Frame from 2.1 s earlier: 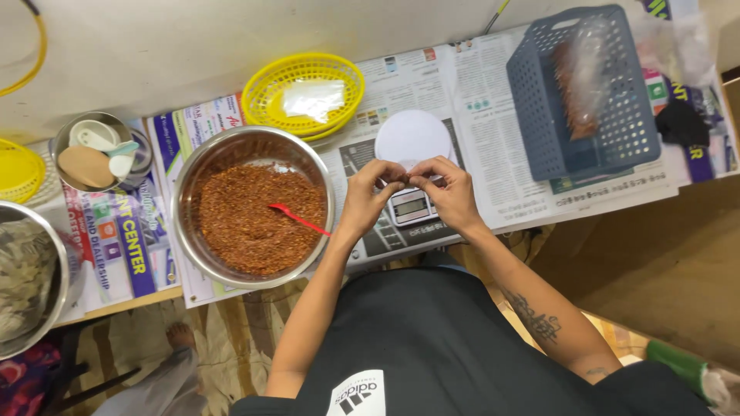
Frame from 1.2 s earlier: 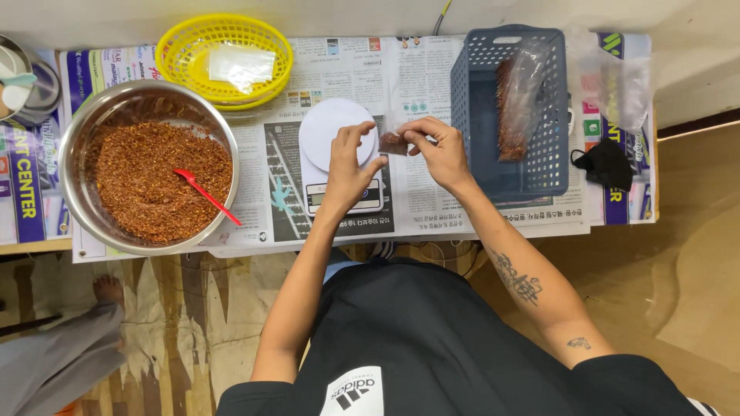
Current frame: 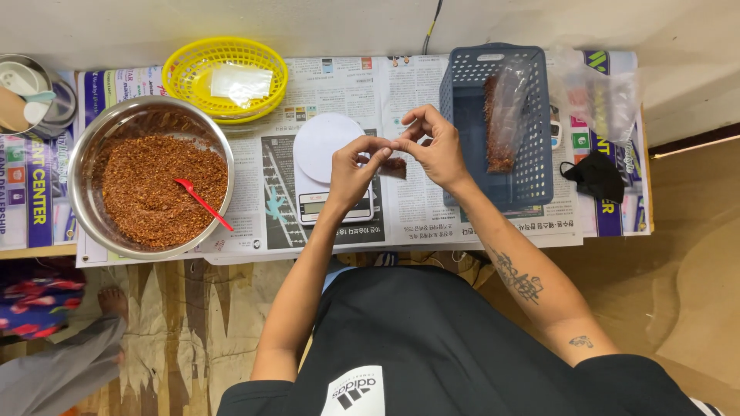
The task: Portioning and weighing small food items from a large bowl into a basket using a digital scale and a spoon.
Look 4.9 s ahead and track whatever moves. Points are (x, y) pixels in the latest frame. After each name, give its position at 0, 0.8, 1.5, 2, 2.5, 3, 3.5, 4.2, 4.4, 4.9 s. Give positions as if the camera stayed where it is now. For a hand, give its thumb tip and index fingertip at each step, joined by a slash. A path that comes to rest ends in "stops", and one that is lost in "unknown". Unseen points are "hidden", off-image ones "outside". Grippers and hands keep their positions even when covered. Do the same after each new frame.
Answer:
small clear packet of chili flakes: (392, 164) (390, 171) (376, 153) (345, 155) (330, 151) (320, 156) (315, 159) (319, 146) stops
left hand: (393, 149)/(392, 144) (357, 145)/(369, 152) (374, 153)/(381, 150) (340, 143)/(340, 140) (301, 126)/(315, 136) (322, 151)/(322, 146) (313, 151)/(316, 146) (317, 138)/(318, 136) (319, 142)/(315, 139) (319, 143)/(319, 134)
right hand: (391, 142)/(402, 122) (389, 155)/(396, 142) (377, 147)/(381, 131) (345, 149)/(346, 140) (331, 137)/(331, 135) (323, 145)/(328, 121) (324, 150)/(328, 126) (322, 141)/(323, 136) stops

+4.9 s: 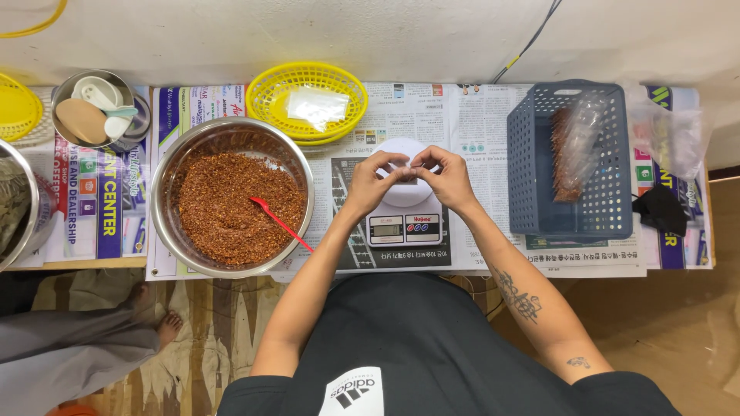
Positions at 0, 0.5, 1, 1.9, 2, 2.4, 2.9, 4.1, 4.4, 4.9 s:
left hand: (409, 169)/(408, 160) (406, 167)/(403, 160) (406, 168)/(404, 158) (401, 163)/(403, 158) (407, 168)/(399, 152) (406, 175)/(403, 168) (401, 175)/(402, 169) (348, 223)/(357, 248) (360, 228)/(360, 207) (378, 201)/(372, 168)
right hand: (408, 170)/(411, 163) (407, 168)/(408, 156) (409, 166)/(410, 156) (398, 180)/(401, 165) (401, 182)/(402, 170) (409, 185)/(410, 167) (409, 179)/(410, 174) (451, 213)/(452, 243) (450, 215)/(451, 243) (435, 193)/(441, 176)

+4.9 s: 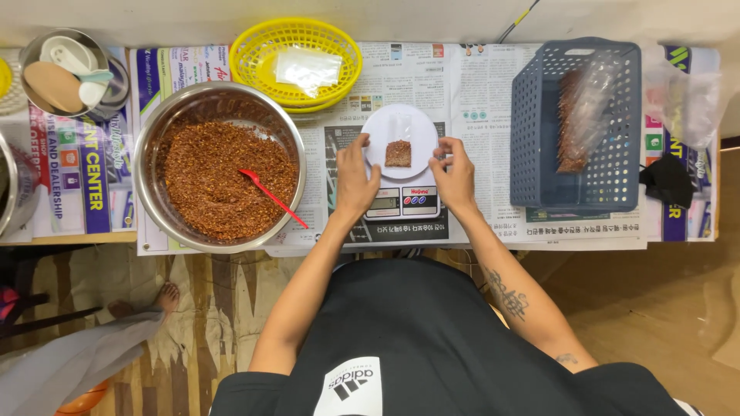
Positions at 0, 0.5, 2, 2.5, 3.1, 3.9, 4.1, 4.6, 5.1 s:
small clear packet of chili flakes: (398, 148) (396, 150) (180, 186) (204, 174) (219, 181) (211, 174) (183, 189) (159, 169) (287, 173)
red plastic spoon: (274, 198) (274, 198) (289, 175) (216, 138) (247, 158) (273, 138) (283, 120) (272, 184) (270, 192)
left hand: (373, 169)/(366, 133) (393, 166)/(386, 123) (193, 190)/(185, 167) (216, 184)/(203, 157) (232, 182)/(225, 168) (221, 186)/(215, 178) (197, 187)/(188, 179) (143, 173)/(182, 161) (290, 186)/(287, 158)
right hand: (434, 161)/(441, 142) (405, 144)/(407, 141) (298, 177)/(300, 179) (184, 125)/(168, 144) (215, 166)/(208, 162) (243, 145)/(242, 138) (274, 124)/(259, 118) (262, 205)/(250, 185) (293, 181)/(294, 172)

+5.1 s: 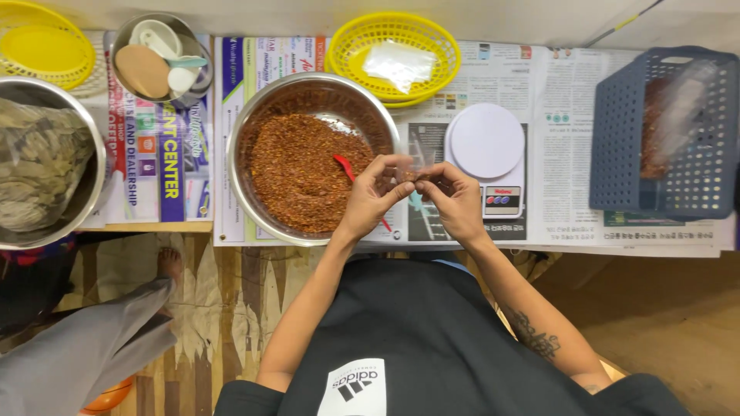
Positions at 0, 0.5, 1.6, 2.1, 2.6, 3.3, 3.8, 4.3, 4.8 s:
small clear packet of chili flakes: (407, 173) (502, 167) (487, 154) (487, 154) (487, 154) (485, 159) (441, 169) (299, 179) (310, 157)
red plastic spoon: (360, 188) (360, 188) (360, 188) (360, 188) (360, 188) (360, 188) (360, 188) (354, 183) (366, 172)
left hand: (417, 187)/(412, 159) (504, 177)/(503, 161) (452, 153)/(449, 147) (435, 187)/(429, 178) (433, 180)/(428, 177) (491, 177)/(477, 158) (452, 176)/(449, 149) (305, 186)/(304, 170) (309, 177)/(307, 164)
right hand: (415, 182)/(416, 172) (506, 177)/(513, 163) (544, 140)/(542, 153) (540, 182)/(544, 168) (554, 168)/(552, 166) (495, 153)/(495, 145) (453, 161)/(448, 158) (364, 200)/(361, 191) (388, 192)/(382, 184)

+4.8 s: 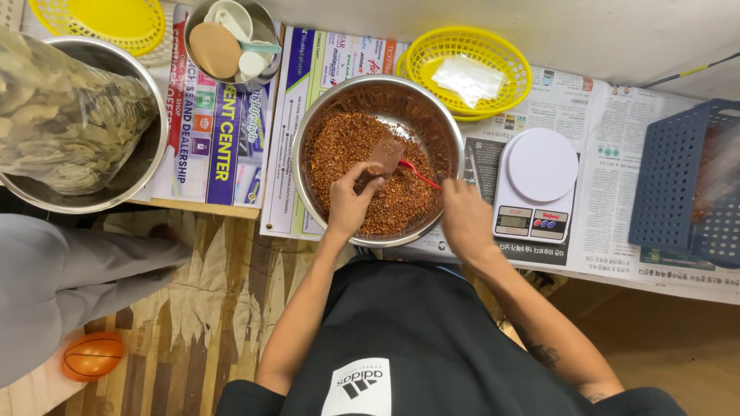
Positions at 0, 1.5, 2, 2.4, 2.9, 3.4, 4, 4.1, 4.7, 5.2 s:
small clear packet of chili flakes: (384, 158) (390, 167) (344, 150) (364, 149) (444, 178) (523, 185) (551, 182) (547, 179) (545, 172) (545, 172)
red plastic spoon: (425, 179) (455, 163) (435, 162) (414, 189) (399, 204) stops
left hand: (383, 178)/(383, 165) (378, 172)/(383, 160) (355, 172)/(353, 154) (381, 175)/(375, 156) (444, 194)/(440, 175) (522, 190)/(520, 184) (550, 178)/(546, 180) (544, 178)/(539, 180) (488, 206)/(479, 229) (454, 225)/(454, 209)
right hand: (452, 203)/(447, 193) (476, 164)/(470, 157) (473, 175)/(459, 169) (438, 215)/(434, 212) (447, 189)/(452, 178) (523, 192)/(530, 176) (560, 180)/(559, 176) (554, 176)/(553, 174) (597, 217)/(596, 241) (590, 223)/(598, 242)

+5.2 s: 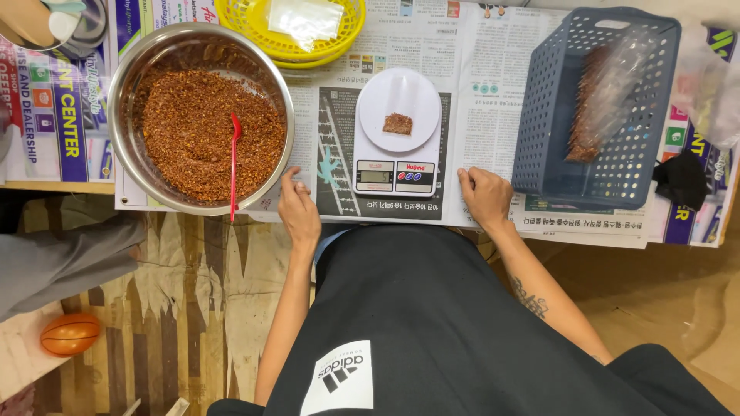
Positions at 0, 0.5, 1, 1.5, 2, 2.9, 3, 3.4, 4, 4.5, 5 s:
small clear packet of chili flakes: (399, 118) (399, 118) (392, 117) (390, 122) (386, 189) (585, 163) (578, 164) (569, 156) hidden hidden hidden
left hand: (297, 185)/(297, 168) (334, 171)/(329, 196) (319, 190)/(314, 160) (313, 174)/(328, 155) (387, 196)/(390, 191) (603, 145)/(597, 146) (590, 145)/(583, 150) (587, 141)/(590, 112) (646, 130)/(589, 83) (646, 86)/(606, 72) (642, 131)/(641, 74)
right hand: (461, 171)/(471, 191) (466, 154)/(473, 176) (398, 110)/(423, 84) (393, 115)/(397, 108) (382, 197)/(389, 190) (595, 158)/(603, 161) (588, 159)/(585, 159) (586, 144)/(569, 150) (602, 125)/(572, 137) (597, 151)/(580, 153) (585, 143)/(568, 149)

